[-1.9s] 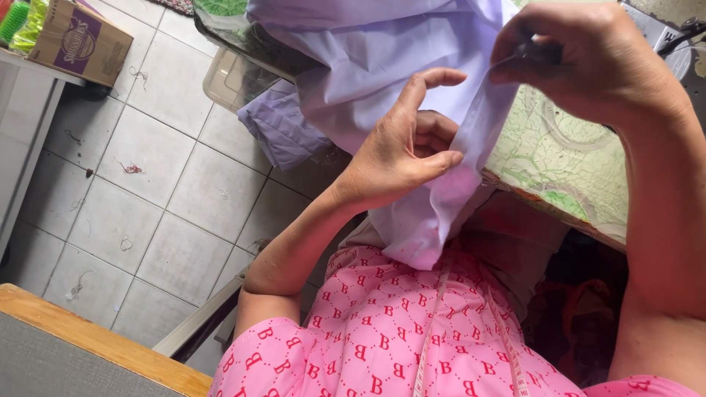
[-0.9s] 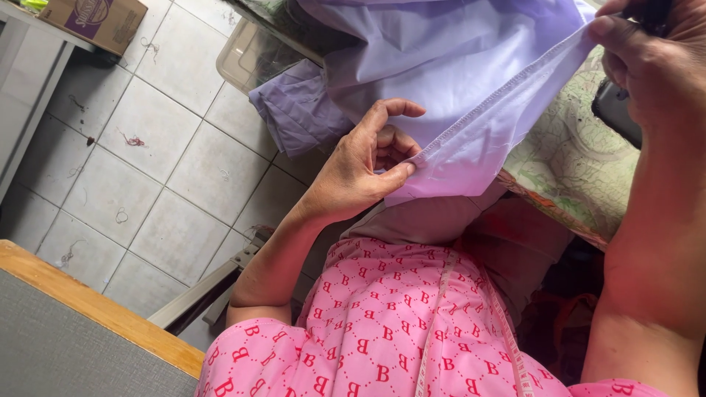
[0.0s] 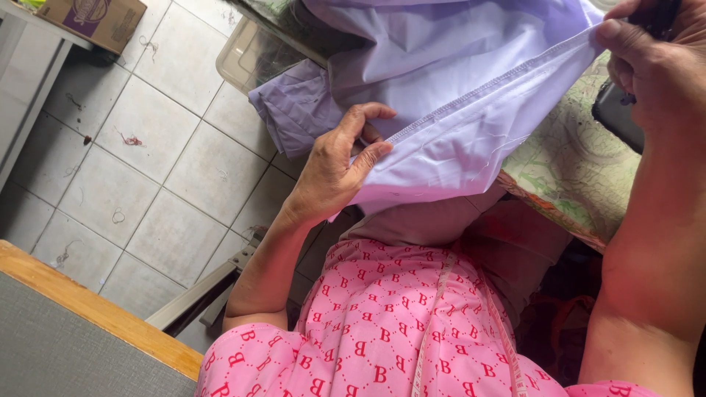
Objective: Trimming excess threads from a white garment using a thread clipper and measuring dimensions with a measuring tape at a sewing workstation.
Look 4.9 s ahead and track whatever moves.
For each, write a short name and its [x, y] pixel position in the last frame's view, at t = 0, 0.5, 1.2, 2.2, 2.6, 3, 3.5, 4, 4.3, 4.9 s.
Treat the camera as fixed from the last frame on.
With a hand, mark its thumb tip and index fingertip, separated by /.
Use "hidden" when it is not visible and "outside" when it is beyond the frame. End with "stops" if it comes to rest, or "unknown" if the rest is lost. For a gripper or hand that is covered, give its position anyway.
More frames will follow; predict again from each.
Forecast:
white garment: [452, 83] [444, 78] [454, 110] [487, 92] [459, 102] [496, 71] [532, 29] [536, 40] [535, 43] [535, 32]
dark thread clipper: [655, 17] [670, 29] [646, 104] [702, 162] [543, 266] [578, 274] [522, 293] [691, 186] hidden hidden
left hand: [391, 147]/[390, 119] [377, 142]/[363, 146] [504, 262]/[492, 287] [533, 207]/[519, 198] [584, 64]/[601, 57] [597, 14]/outside [636, 110]/[660, 68] [646, 100]/[643, 112] [636, 149]/[668, 90] [645, 132]/[689, 56]
right hand: [603, 29]/[618, 17] [597, 36]/[620, 26] [618, 89]/[608, 89] [651, 143]/[665, 125] [521, 250]/[535, 253] [554, 254]/[555, 247] [499, 279]/[504, 285] [682, 198]/outside [686, 158]/[692, 120] [684, 94]/[686, 95]

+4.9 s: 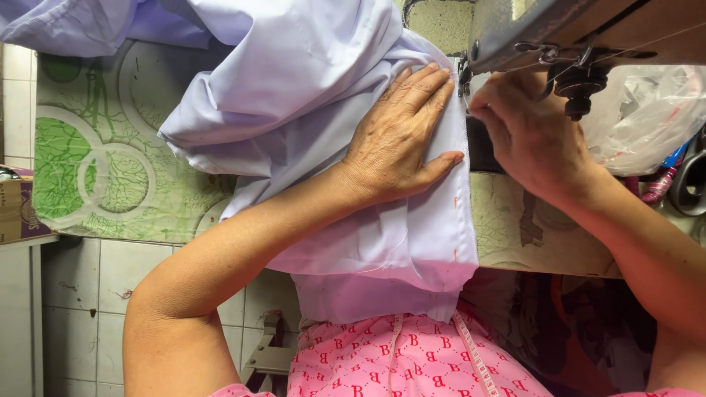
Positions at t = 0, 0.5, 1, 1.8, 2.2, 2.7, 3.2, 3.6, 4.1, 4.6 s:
white garment: [314, 127] [313, 103] [321, 94] [320, 98] [322, 95] [324, 121] [333, 123] [341, 108] [337, 110] [329, 102]
left hand: [463, 155]/[452, 80] [465, 139]/[468, 55] [467, 131]/[474, 52] [468, 131]/[477, 52] [468, 125]/[474, 43] [463, 188]/[459, 75] [452, 215]/[457, 168] [451, 211]/[460, 166] [450, 200]/[460, 154] [449, 181]/[462, 133]
right hand: [475, 107]/[478, 106] [512, 119]/[487, 97] [506, 118]/[473, 96] [503, 117]/[470, 103] [509, 113]/[470, 98] [518, 138]/[467, 131] [504, 164]/[467, 159] [520, 179]/[469, 158] [506, 155]/[468, 147] [520, 140]/[468, 127]

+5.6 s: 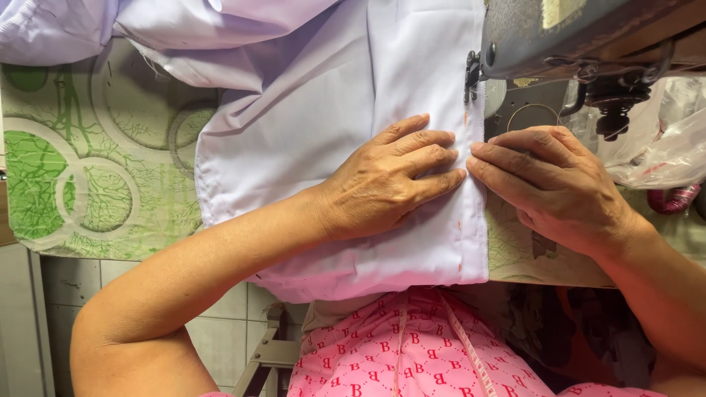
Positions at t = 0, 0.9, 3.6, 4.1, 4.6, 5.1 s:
white garment: [320, 110] [315, 110] [287, 118] [271, 142] [203, 198] [193, 192]
dark thread clipper: hidden hidden [553, 182] [553, 182] [553, 182] [585, 181]
left hand: [446, 178]/[461, 175] [455, 152]/[471, 142] [438, 127]/[440, 42] [338, 52]/outside [395, 298]/[377, 222] [307, 134]/[313, 128]
right hand: [513, 170]/[472, 162] [524, 139]/[482, 131] unknown

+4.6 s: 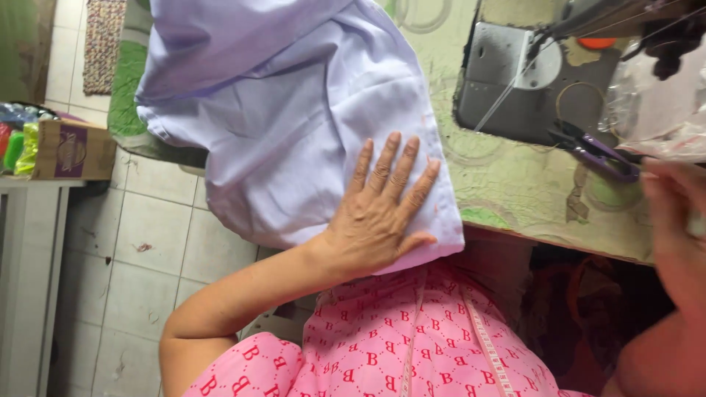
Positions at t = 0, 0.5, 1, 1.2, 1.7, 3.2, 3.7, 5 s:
white garment: [292, 116] [280, 113] [290, 106] [289, 106] [295, 99] [288, 94] [291, 93] [293, 98]
dark thread clipper: [596, 153] [621, 165] [561, 160] [467, 107] [451, 97] [449, 89] [458, 93] [460, 85]
left hand: [440, 236]/[438, 161] [387, 78]/[397, 70] [415, 70]/[409, 59] [409, 67]/[403, 53] [423, 70]/[411, 66] [418, 53]/[406, 56] [421, 71]/[411, 69] [418, 59]/[411, 53]
right hand: [636, 176]/[632, 159] [633, 176]/[625, 172] [526, 170]/[546, 127] [449, 119]/[456, 90] [434, 105]/[439, 84] [438, 91]/[443, 75] [446, 96]/[451, 77] [445, 76]/[449, 67]

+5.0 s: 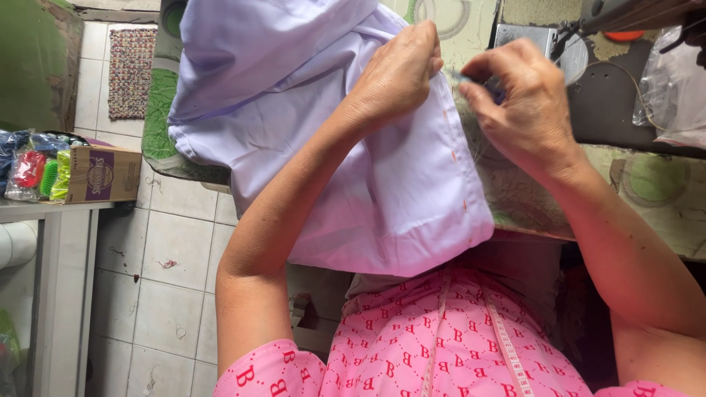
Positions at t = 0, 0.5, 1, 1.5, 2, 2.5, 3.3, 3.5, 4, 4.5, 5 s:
white garment: [314, 110] [318, 126] [333, 135] [330, 140] [336, 143] [321, 142] [311, 138] [310, 136] [315, 129] [292, 120] [292, 131]
dark thread clipper: [482, 86] [548, 159] [521, 199] [505, 192] [509, 273] [444, 300] [449, 196] [454, 198] [492, 182] [441, 141] [410, 112]
left hand: [437, 63]/[429, 59] [434, 77]/[442, 64] [484, 155]/[481, 148] [483, 150]/[477, 145] [458, 193]/[457, 183] [440, 202]/[441, 170] [413, 192]/[405, 157] [413, 191]/[407, 156] [425, 119]/[428, 82] [385, 131]/[371, 101] [387, 154]/[369, 104]
right hand: [466, 79]/[470, 69] [522, 157]/[533, 136] [503, 199]/[508, 178] [486, 187]/[488, 175] [493, 281]/[513, 268] [427, 293]/[423, 263] [435, 200]/[445, 186] [439, 201]/[441, 195] [474, 189]/[487, 178] [425, 152]/[434, 132] [395, 127]/[403, 102]

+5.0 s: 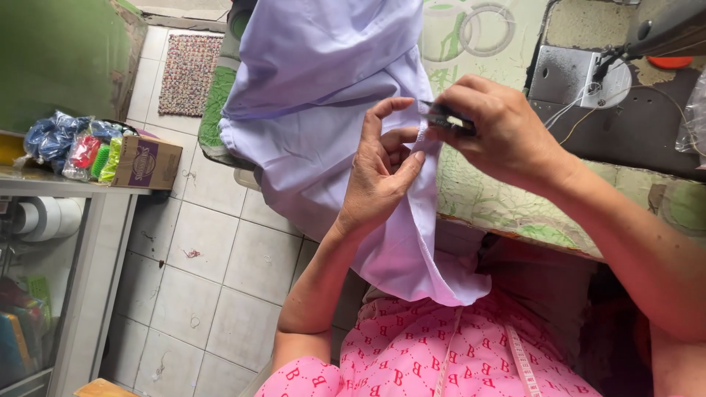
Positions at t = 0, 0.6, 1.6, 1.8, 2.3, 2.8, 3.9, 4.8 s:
white garment: [336, 127] [322, 133] [322, 121] [319, 118] [318, 121] [316, 122] [324, 140] [320, 138]
dark thread clipper: [448, 118] [530, 92] [435, 77] [428, 79] [418, 81] [435, 43] [525, 103] [442, 83]
left hand: [423, 155]/[410, 107] [417, 141]/[409, 134] [393, 102]/[405, 78] [394, 91]/[394, 72] [396, 92]/[391, 66] [398, 90]/[388, 71] [430, 92]/[411, 79] [411, 93]/[401, 105]
right hand: [432, 131]/[442, 109] [480, 107]/[495, 110] [418, 94]/[430, 95] [416, 87]/[426, 103] [404, 83]/[416, 94] [423, 59]/[433, 78] [480, 136]/[490, 92] [427, 98]/[456, 81]

